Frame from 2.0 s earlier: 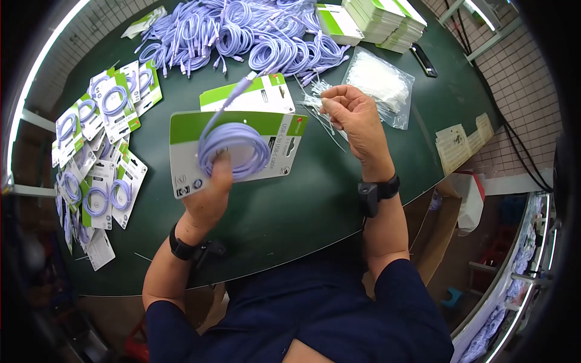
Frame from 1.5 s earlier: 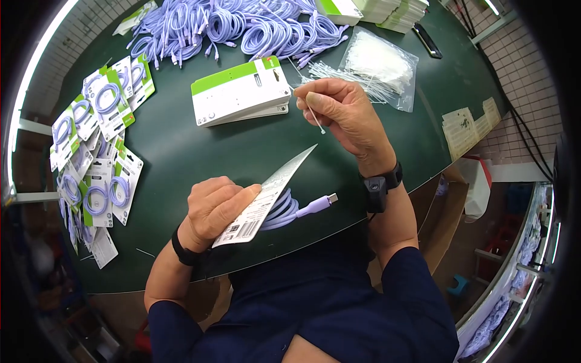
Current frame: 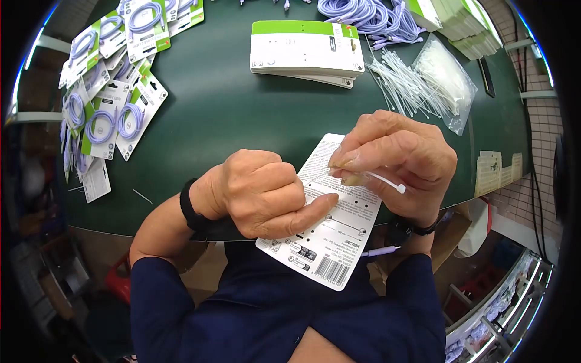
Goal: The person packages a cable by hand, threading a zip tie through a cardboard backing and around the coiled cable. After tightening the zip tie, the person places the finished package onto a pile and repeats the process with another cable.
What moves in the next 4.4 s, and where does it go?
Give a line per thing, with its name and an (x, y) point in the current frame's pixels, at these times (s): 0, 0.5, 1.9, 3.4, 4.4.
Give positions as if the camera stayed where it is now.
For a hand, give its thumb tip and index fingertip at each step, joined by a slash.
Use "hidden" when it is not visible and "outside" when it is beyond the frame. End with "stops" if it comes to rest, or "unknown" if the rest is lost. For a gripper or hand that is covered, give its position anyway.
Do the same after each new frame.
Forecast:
green and white backing card: (327, 215) (325, 215) (332, 33) (363, 44) (364, 41)
coiled purple cable: (379, 251) (380, 250) (328, 38) (360, 42) (370, 43)
white zip tie: (377, 177) (363, 174) (322, 110) (341, 102) (352, 120)
left hand: (304, 200)/(330, 192) (302, 202)/(327, 192) (318, 40)/(310, 32) (349, 50)/(345, 46) (350, 54)/(341, 31)
right hand: (347, 166)/(347, 162) (333, 175)/(337, 164) (348, 109)/(351, 108) (349, 89)/(360, 83) (350, 95)/(364, 92)

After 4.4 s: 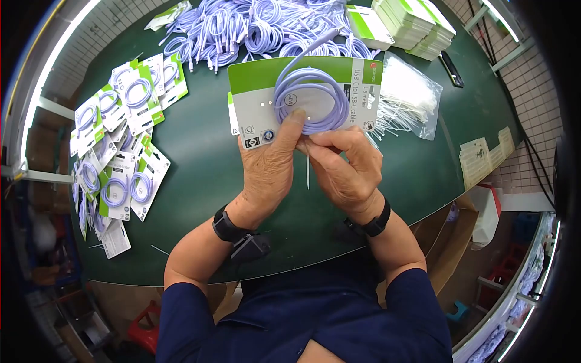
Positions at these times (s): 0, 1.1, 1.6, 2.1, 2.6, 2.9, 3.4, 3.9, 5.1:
green and white backing card: (305, 100) (305, 99) (303, 99) (305, 100) (304, 100) (312, 107) (311, 108) (313, 105) (316, 107)
coiled purple cable: (310, 100) (310, 100) (310, 101) (309, 101) (309, 101) (316, 103) (313, 106) (319, 108) (322, 109)
white zip tie: (308, 167) (312, 173) (318, 171) (314, 168) (319, 165) (321, 128) (324, 107) (326, 137) (325, 147)
left hand: (296, 115)/(287, 97) (300, 115)/(300, 97) (296, 118)/(295, 101) (295, 115)/(291, 101) (297, 112)/(292, 103) (304, 119)/(305, 110) (302, 117)/(304, 108) (305, 120)/(305, 111) (309, 122)/(308, 111)
right hand: (304, 146)/(310, 144) (299, 162)/(309, 161) (301, 159)/(315, 159) (297, 160)/(311, 158) (299, 156)/(314, 152) (317, 130)/(326, 124) (323, 119)/(319, 108) (316, 154)/(312, 153) (321, 153)/(323, 148)

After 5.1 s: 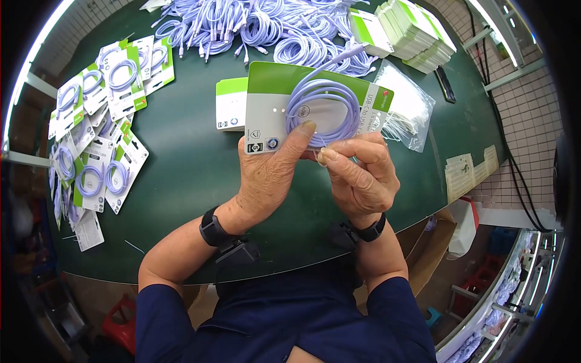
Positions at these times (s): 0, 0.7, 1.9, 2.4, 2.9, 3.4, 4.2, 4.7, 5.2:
green and white backing card: (316, 109) (319, 110) (318, 111) (318, 112) (319, 115) (320, 117) (318, 115) (318, 113) (331, 143)
coiled purple cable: (322, 112) (325, 113) (324, 114) (324, 114) (322, 114) (321, 116) (317, 112) (319, 116) (345, 151)
white zip tie: (322, 152) (320, 155) (318, 157) (318, 157) (317, 152) (313, 152) (312, 151) (309, 158) (315, 179)
left hand: (307, 124)/(306, 112) (308, 127)/(304, 113) (310, 126)/(306, 114) (310, 125)/(307, 117) (307, 133)/(309, 124) (308, 131)/(307, 126) (303, 127)/(306, 121) (304, 124)/(299, 95) (332, 154)/(334, 131)
right hand: (316, 158)/(322, 154) (318, 156)/(320, 153) (316, 154)/(323, 150) (316, 153)/(324, 147) (321, 146)/(322, 141) (317, 149)/(320, 140) (316, 149)/(316, 137) (391, 109)/(391, 98) (355, 134)/(324, 126)

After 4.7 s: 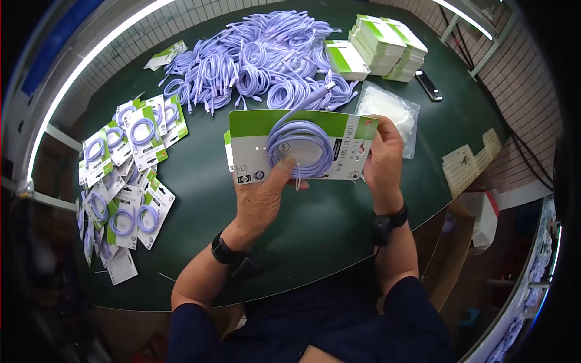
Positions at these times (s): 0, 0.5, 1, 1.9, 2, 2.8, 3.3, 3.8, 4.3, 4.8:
green and white backing card: (302, 146) (322, 168) (323, 169) (322, 165) (322, 163) (306, 160) (282, 185) (288, 194) (279, 190) (276, 187)
coiled purple cable: (300, 149) (327, 171) (329, 173) (320, 164) (321, 164) (300, 164) (277, 186) (277, 199) (276, 195) (276, 194)
white zip tie: (298, 181) (314, 200) (315, 200) (315, 189) (313, 190) (293, 199) (280, 204) (276, 192) (272, 179) (268, 178)
left hand: (289, 157)/(283, 136) (316, 175)/(315, 157) (320, 177)/(318, 159) (314, 177)/(308, 160) (315, 178)/(308, 159) (303, 177)/(293, 154) (231, 193)/(209, 169) (266, 194)/(271, 171) (266, 198)/(268, 182) (264, 198)/(263, 191)
right hand: (365, 128)/(363, 118) (346, 156)/(319, 155) (343, 161)/(320, 155) (318, 187)/(314, 154) (310, 184)/(314, 157) (359, 137)/(356, 121) (305, 172)/(304, 159) (287, 191)/(288, 172) (289, 189)/(290, 181) (290, 192)/(291, 184)

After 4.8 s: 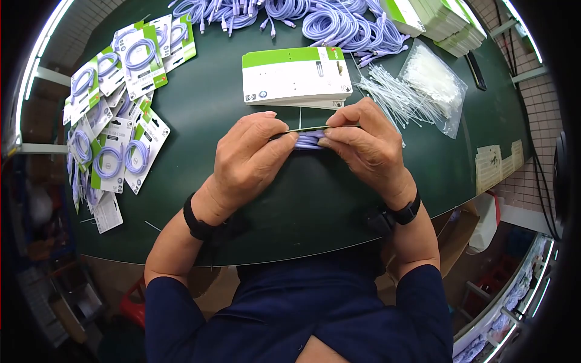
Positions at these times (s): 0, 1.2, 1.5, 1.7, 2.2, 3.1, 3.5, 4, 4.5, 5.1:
green and white backing card: (309, 132) (318, 127) (312, 127) (319, 130) (340, 155) (350, 168) stops
coiled purple cable: (308, 142) (303, 134) (298, 135) (305, 138) (328, 161) (338, 173) stops
white zip tie: (300, 118) hidden hidden hidden (331, 133) (339, 144) (339, 144) (339, 146) (339, 147) (336, 154)
white zip tie: hidden (366, 100) (371, 105) (371, 103) (393, 73) (366, 106) (365, 113) (354, 134) (359, 126) (342, 129)
left hand: (289, 144)/(291, 135) (278, 132)/(281, 125) (277, 128)/(278, 120) (281, 131)/(283, 124) (304, 160)/(310, 155) (315, 171)/(321, 165) stops
right hand: (325, 142)/(332, 132) (375, 112)/(383, 114) (379, 109)/(385, 109) (380, 107)/(383, 106) (389, 89)/(388, 92) (369, 112)/(359, 97) (366, 109)/(357, 103) (354, 101)/(346, 108) (365, 97)/(359, 94) (346, 107)/(341, 107)

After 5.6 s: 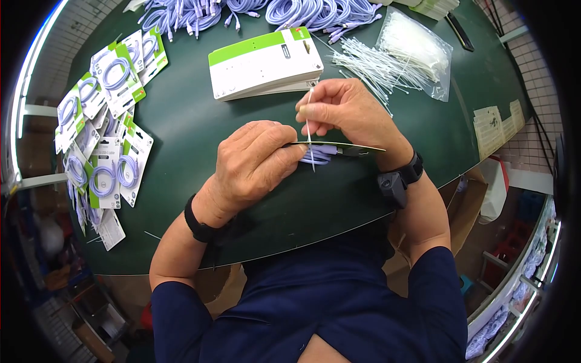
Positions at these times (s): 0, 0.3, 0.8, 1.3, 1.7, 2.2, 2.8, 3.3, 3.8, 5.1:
green and white backing card: (325, 146) (327, 145) (325, 148) (315, 153) (298, 156) (300, 155) (302, 159) (302, 159) (302, 161) (283, 146)
coiled purple cable: (316, 154) (317, 152) (319, 156) (302, 159) (295, 153) (298, 153) (300, 155) (300, 156) (298, 156) (278, 147)
white zip tie: (309, 130) (312, 140) (316, 166) (306, 127) (276, 119) (292, 109) (290, 108) (290, 104) (290, 105) (296, 151)
left hand: (293, 155)/(296, 149) (292, 153)/(296, 148) (291, 155)/(297, 151) (284, 149)/(286, 138) (281, 138)/(280, 128) (281, 141)/(279, 130) (282, 143)/(281, 132) (282, 143)/(280, 134) (280, 144)/(280, 135) (262, 132)/(267, 117)
right hand: (304, 104)/(303, 106) (308, 112)/(308, 117) (306, 129)/(297, 127) (340, 80)/(334, 69) (294, 129)/(291, 116) (291, 115)/(296, 110) (290, 108)/(296, 103) (288, 101)/(298, 100) (287, 110)/(281, 99) (294, 148)/(277, 136)

